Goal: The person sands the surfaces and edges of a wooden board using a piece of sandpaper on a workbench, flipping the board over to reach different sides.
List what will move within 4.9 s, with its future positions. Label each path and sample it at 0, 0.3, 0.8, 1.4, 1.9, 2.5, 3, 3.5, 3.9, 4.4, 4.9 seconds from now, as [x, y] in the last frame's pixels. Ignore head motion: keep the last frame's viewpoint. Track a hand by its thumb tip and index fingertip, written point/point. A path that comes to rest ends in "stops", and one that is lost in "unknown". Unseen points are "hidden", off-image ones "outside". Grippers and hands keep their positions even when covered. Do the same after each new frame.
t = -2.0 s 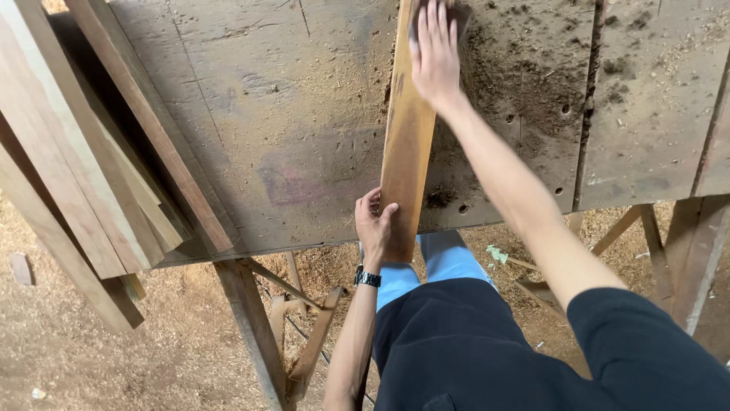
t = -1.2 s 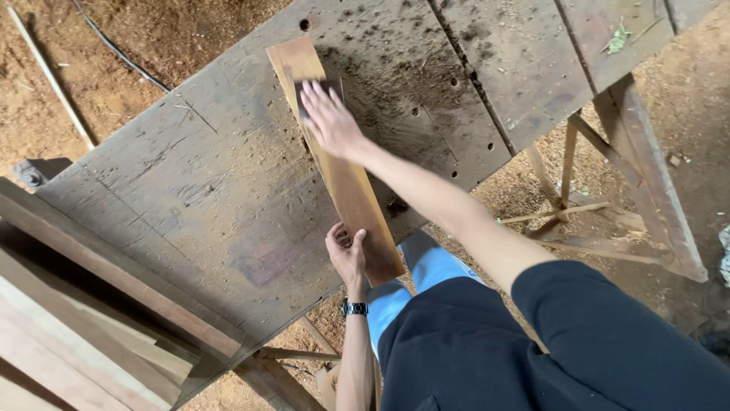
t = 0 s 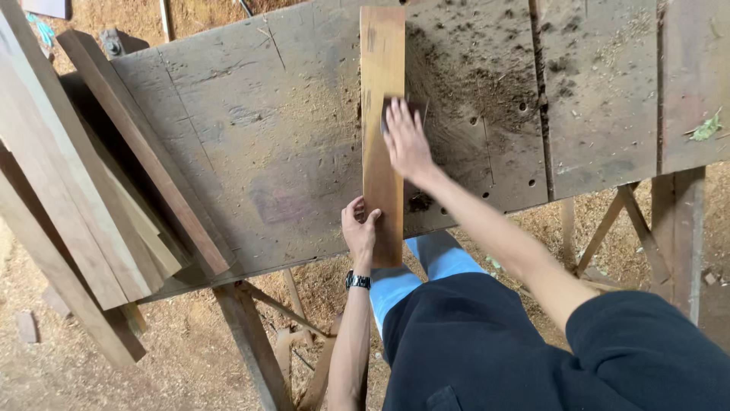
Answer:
light brown wooden board: [381, 139] [386, 129] [384, 136] [380, 135] [380, 138] [385, 122] [381, 129] [378, 127] [384, 124] [386, 125] [393, 128]
dark sandpaper piece: [403, 115] [414, 38] [412, 95] [394, 90] [388, 64] [390, 7] [389, 88] [380, 99] [388, 2] [395, 140] [394, 43]
left hand: [377, 210]/[361, 199] [376, 208]/[361, 195] [377, 209]/[362, 196] [375, 207]/[361, 196] [373, 206]/[358, 196] [376, 205]/[363, 193] [376, 201]/[362, 190] [365, 192]/[355, 177] [341, 171]/[320, 153] [397, 214]/[389, 187] [403, 218]/[396, 188]
right hand: [387, 132]/[390, 106] [392, 55]/[399, 27] [403, 111]/[405, 87] [383, 107]/[381, 84] [377, 82]/[374, 58] [374, 30]/[375, 3] [374, 108]/[375, 85] [368, 123]/[368, 99] [370, 26]/[373, 1] [382, 161]/[381, 138] [376, 63]/[378, 38]

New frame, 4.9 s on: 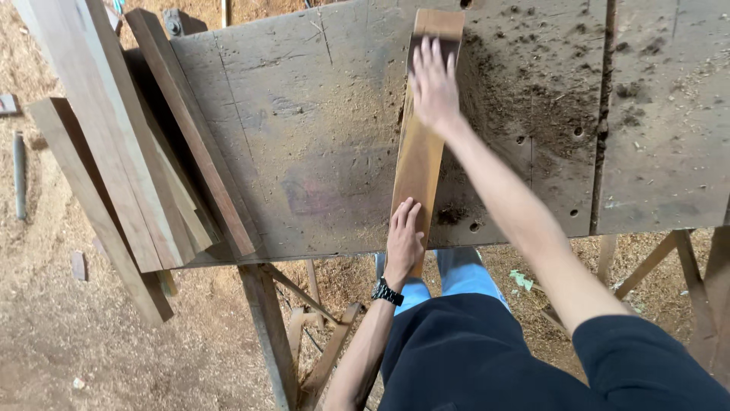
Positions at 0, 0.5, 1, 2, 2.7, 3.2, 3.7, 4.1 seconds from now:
dark sandpaper piece: [433, 53] [429, 51] [423, 166] [437, 80] [441, 89] [432, 156] [462, 30] [434, 135]
right hand: [412, 73]/[418, 46] [406, 70]/[412, 44] [405, 180]/[410, 157] [417, 94]/[425, 71] [421, 106]/[428, 83] [414, 174]/[421, 150] [436, 43]/[449, 17] [419, 150]/[424, 126]

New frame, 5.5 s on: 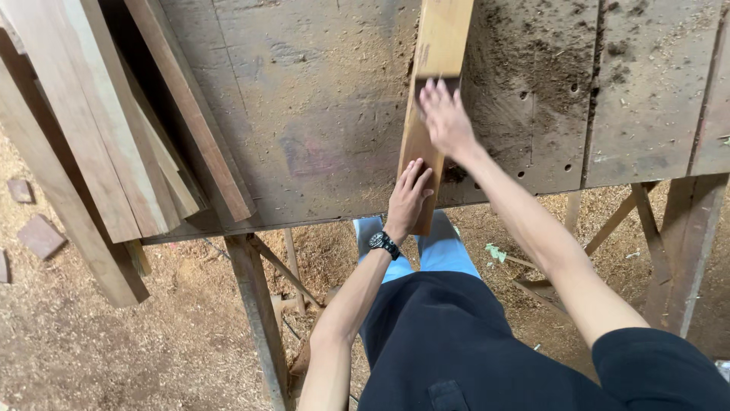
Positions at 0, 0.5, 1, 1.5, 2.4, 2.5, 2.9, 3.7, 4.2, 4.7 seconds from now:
light brown wooden board: [429, 105] [432, 103] [432, 92] [434, 107] [440, 82] [439, 87] [441, 91] [414, 117] [438, 119] [486, 101]
dark sandpaper piece: [437, 92] [433, 139] [418, 110] [431, 14] [422, 100] [418, 89] [420, 50] [415, 157] [443, 145] [484, 99]
left hand: [429, 190]/[428, 169] [429, 199]/[426, 172] [432, 194]/[429, 169] [433, 199]/[432, 171] [434, 190]/[435, 163] [434, 191]/[436, 163] [435, 191]/[438, 164] [427, 201]/[422, 179] [429, 203]/[435, 179] [482, 143]/[463, 77]
right hand: [427, 112]/[423, 88] [417, 158]/[419, 136] [403, 130]/[405, 106] [413, 36]/[416, 11] [427, 126]/[415, 113] [425, 111]/[412, 104] [423, 69]/[432, 75] [407, 178]/[405, 161] [425, 161]/[430, 145] [463, 116]/[470, 99]

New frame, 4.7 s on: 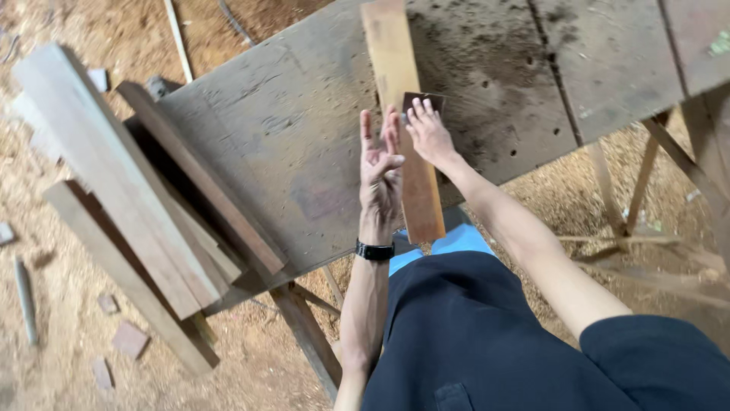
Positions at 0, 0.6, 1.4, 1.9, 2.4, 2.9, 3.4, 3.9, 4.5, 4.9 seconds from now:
light brown wooden board: [403, 120] [403, 120] [381, 116] [377, 119] [382, 117] [379, 122] [379, 122] [380, 119] [373, 115] [379, 111]
dark sandpaper piece: [422, 108] [396, 95] [388, 62] [410, 142] [389, 27] [405, 141] [386, 63] [395, 94] [401, 131] [390, 27]
left hand: [398, 160]/[366, 110] [398, 189]/[377, 173] [415, 222]/[408, 197] [413, 222]/[407, 196] [411, 224]/[407, 199] [415, 225]/[409, 199] [412, 223]/[408, 198] stops
right hand: [409, 130]/[411, 113] [387, 113]/[387, 97] [386, 78]/[384, 60] [406, 154]/[405, 140] [376, 46]/[376, 29] [396, 159]/[394, 143] [376, 77]/[375, 61] [393, 113]/[390, 95] [398, 143]/[394, 128] [389, 33]/[383, 32]

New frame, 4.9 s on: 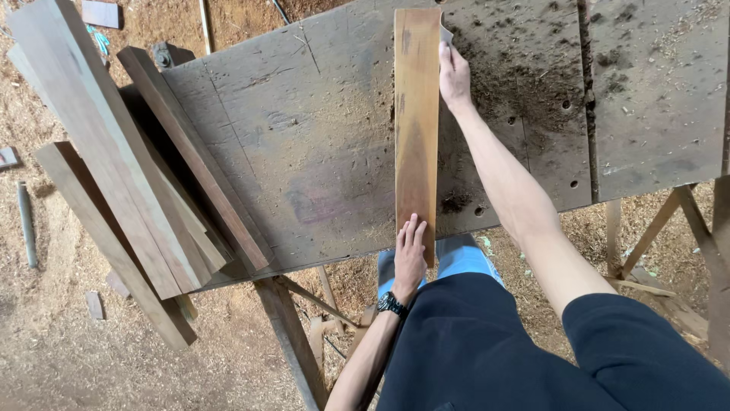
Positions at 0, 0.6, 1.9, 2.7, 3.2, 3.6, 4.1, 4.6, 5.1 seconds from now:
light brown wooden board: [416, 139] [412, 136] [405, 129] [404, 125] [406, 124] [403, 121] [400, 122] [400, 118] [392, 124]
dark sandpaper piece: [446, 38] [429, 15] [409, 105] [396, 72] [405, 151] [405, 24] [400, 76] [400, 119] [395, 136]
left hand: [420, 247]/[423, 223] [420, 244]/[422, 219] [418, 239]/[418, 211] [414, 239]/[416, 211] [420, 239]/[415, 211] [356, 213]/[322, 173] [364, 188]/[333, 158] [379, 214]/[350, 187] [331, 254]/[297, 217]
right hand: [443, 46]/[436, 40] [412, 33]/[412, 14] [400, 126]/[397, 109] [386, 94]/[384, 76] [396, 172]/[394, 153] [391, 43]/[388, 21] [399, 98]/[390, 81] [401, 145]/[391, 126] [395, 161]/[386, 140]

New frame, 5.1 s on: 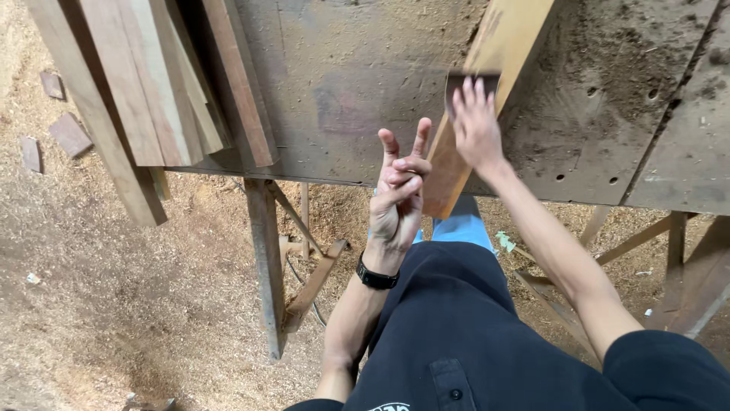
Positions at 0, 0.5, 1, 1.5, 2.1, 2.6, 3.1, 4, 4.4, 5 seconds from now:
light brown wooden board: [481, 74] [481, 89] [479, 79] [483, 76] [475, 104] [475, 104] [484, 97] [489, 91] [482, 87] [491, 78]
dark sandpaper piece: [471, 90] [517, 4] [452, 108] [452, 89] [469, 65] [497, 75] [470, 144] [527, 42] [502, 99] outside
left hand: [412, 186]/[383, 132] [407, 185]/[382, 137] [404, 188]/[383, 139] [431, 206]/[400, 172] [361, 228]/[355, 205] [355, 218]/[357, 202] [429, 221]/[438, 192] [439, 220]/[443, 187] stops
right hand: [459, 117]/[459, 91] [498, 33]/[505, 3] [453, 132]/[444, 112] [456, 109]/[455, 92] [456, 97]/[455, 71] [476, 100]/[482, 75] [451, 160]/[460, 138] [505, 64]/[515, 37] [497, 118]/[503, 92] outside

